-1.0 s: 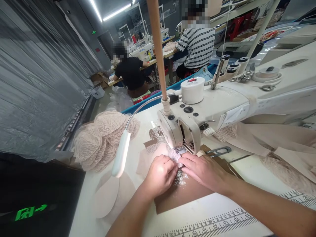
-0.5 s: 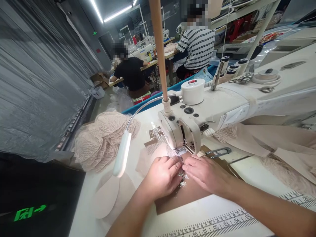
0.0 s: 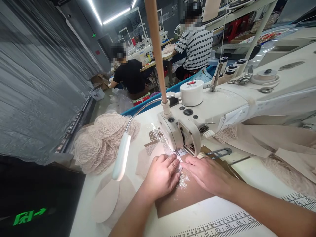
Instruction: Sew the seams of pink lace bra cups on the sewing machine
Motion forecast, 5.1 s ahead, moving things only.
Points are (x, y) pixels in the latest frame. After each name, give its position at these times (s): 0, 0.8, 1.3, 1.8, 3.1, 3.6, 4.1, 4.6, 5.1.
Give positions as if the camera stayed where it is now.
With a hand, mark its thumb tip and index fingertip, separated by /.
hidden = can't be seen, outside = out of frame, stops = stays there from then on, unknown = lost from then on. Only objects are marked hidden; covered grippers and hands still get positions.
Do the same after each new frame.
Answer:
pink lace bra cup: (154, 158) (151, 154) (144, 154) (140, 156) stops
pink lace bra cup: (113, 199) (113, 199) (113, 199) (111, 212) (189, 201) (183, 194) (172, 182) (172, 182) (170, 179)
left hand: (180, 174)/(180, 161) (172, 163)/(173, 153) (157, 154)/(155, 147) (103, 202)/(100, 198) (177, 172)/(180, 167) (180, 173)/(177, 156) (171, 168)/(178, 161) (178, 172)/(181, 166) (177, 170)/(181, 163)
right hand: (192, 166)/(185, 168) (194, 164)/(180, 161) unknown

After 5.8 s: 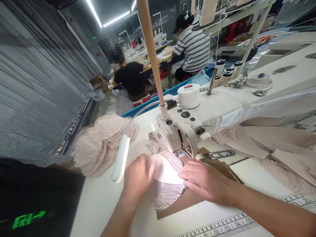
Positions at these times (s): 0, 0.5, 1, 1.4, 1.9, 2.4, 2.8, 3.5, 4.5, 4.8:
pink lace bra cup: (165, 178) (166, 177) (167, 175) (166, 176) (166, 178) (167, 177) (168, 177) (165, 169) stops
left hand: (155, 163)/(151, 165) (168, 170)/(166, 165) (167, 172)/(164, 164) (170, 172)/(176, 168) (172, 176)/(182, 167) (171, 176)/(178, 161) (172, 172)/(179, 160) (169, 168)/(175, 158) (177, 173)/(179, 161) (179, 173)/(178, 159)
right hand: (186, 178)/(186, 184) (187, 187)/(186, 188) (187, 184)/(186, 185) (185, 185)/(184, 184) (190, 167)/(185, 171) (193, 166)/(182, 166) (192, 164)/(181, 162) (192, 163)/(180, 163) (193, 165)/(180, 162) (193, 167)/(184, 169)

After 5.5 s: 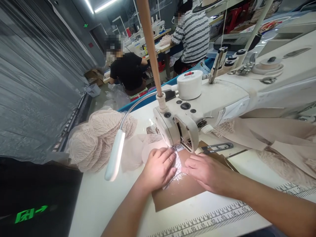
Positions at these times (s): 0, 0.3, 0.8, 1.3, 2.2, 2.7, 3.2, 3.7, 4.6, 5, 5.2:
pink lace bra cup: (162, 163) (162, 161) (159, 157) (156, 153) (155, 153) (159, 161) (155, 163) (159, 164) (161, 162) (160, 160) (157, 157)
left hand: (176, 168)/(177, 155) (176, 168)/(178, 156) (172, 164)/(178, 157) (168, 159)/(175, 154) (170, 160)/(170, 149) (170, 187)/(176, 181) (166, 163)/(161, 172) (174, 176)/(169, 180) (178, 171)/(178, 156) (178, 172)/(178, 155) (172, 165)/(175, 153)
right hand: (194, 171)/(184, 174) (195, 172)/(190, 177) (193, 162)/(183, 164) (191, 158)/(178, 156) (190, 157)/(177, 155) (189, 157)/(181, 158) (184, 159)/(174, 152) (188, 177)/(196, 184) (188, 171)/(190, 176) (188, 170)/(185, 171) (187, 170)/(181, 167)

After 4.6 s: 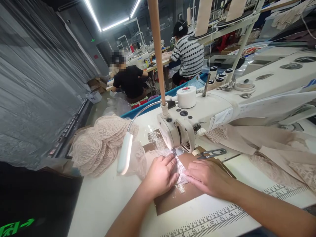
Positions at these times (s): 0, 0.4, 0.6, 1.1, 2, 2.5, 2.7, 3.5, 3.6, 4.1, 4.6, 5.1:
pink lace bra cup: (162, 165) (161, 163) (159, 161) (157, 159) (148, 154) (177, 196) (180, 202) (176, 211) (177, 212) (181, 219) (181, 219) (181, 222)
metal thread snips: (212, 154) (212, 154) (212, 154) (212, 154) (212, 154) (208, 154) (207, 153) (207, 158) (208, 163) (180, 174) (181, 180) (182, 183)
left hand: (178, 175)/(178, 160) (179, 175)/(178, 159) (172, 168)/(175, 158) (169, 167)/(177, 159) (164, 162)/(165, 154) (190, 232)/(198, 224) (172, 189)/(170, 168) (171, 179)/(169, 180) (173, 181)/(171, 181) (174, 184)/(177, 181) (176, 186)/(172, 192) (180, 190)/(175, 192)
right hand: (188, 174)/(190, 179) (187, 172)/(185, 174) (187, 173)/(181, 171) (185, 171)/(180, 170) (184, 165)/(175, 163) (223, 159)/(213, 159) (223, 159)/(207, 155) (221, 161)/(205, 154) (214, 167)/(201, 162) (182, 177)/(173, 169) (179, 183)/(174, 184) (180, 186)/(174, 185)

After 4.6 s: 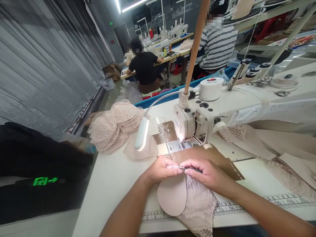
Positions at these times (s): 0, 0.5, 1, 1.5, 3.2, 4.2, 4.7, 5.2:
pink lace bra cup: (141, 147) (141, 147) (141, 147) (141, 147) (159, 178) (171, 188) stops
pink lace bra cup: (184, 197) (184, 200) (184, 201) (189, 193) (229, 204) (226, 205) stops
metal thread snips: (188, 169) (188, 171) (187, 165) (196, 167) (217, 181) (179, 160) (180, 158) (179, 162)
left hand: (183, 172)/(177, 177) (186, 176)/(180, 177) (187, 177)/(182, 178) (156, 147)/(160, 158) (163, 156)/(162, 158) (171, 168)/(166, 165) (174, 169)/(173, 168) (173, 166)/(172, 170)
right hand: (185, 170)/(180, 170) (186, 172)/(180, 172) (185, 166)/(184, 169) (189, 168)/(191, 173) (208, 180)/(224, 187) (172, 165)/(178, 167) (176, 159)/(173, 160) (176, 164)/(173, 163)

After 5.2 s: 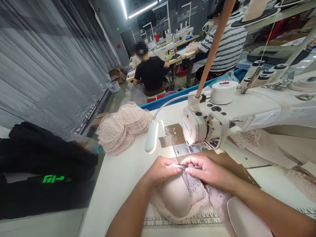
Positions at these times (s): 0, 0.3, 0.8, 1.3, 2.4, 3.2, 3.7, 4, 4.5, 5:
pink lace bra cup: (180, 194) (181, 194) (184, 199) (188, 190) (192, 171) (189, 164) (187, 162) (185, 160) (181, 156) (181, 156)
metal thread snips: (189, 167) (187, 167) (185, 169) (195, 163) (200, 167) (200, 166) (200, 166) (200, 166) (200, 166) (200, 169)
left hand: (182, 170)/(181, 174) (183, 171)/(181, 174) (188, 176)/(172, 175) (176, 167)/(172, 170) (186, 163)/(193, 153) (187, 163)/(192, 153) (190, 165)/(195, 154) (189, 163)/(193, 152) (186, 159)/(189, 149) (186, 161)/(194, 158)
right hand: (185, 168)/(181, 168) (184, 167)/(182, 170) (182, 168)/(185, 172) (192, 165)/(197, 167) (207, 166)/(195, 161) (208, 165)/(199, 165) (205, 165)/(200, 167) unknown

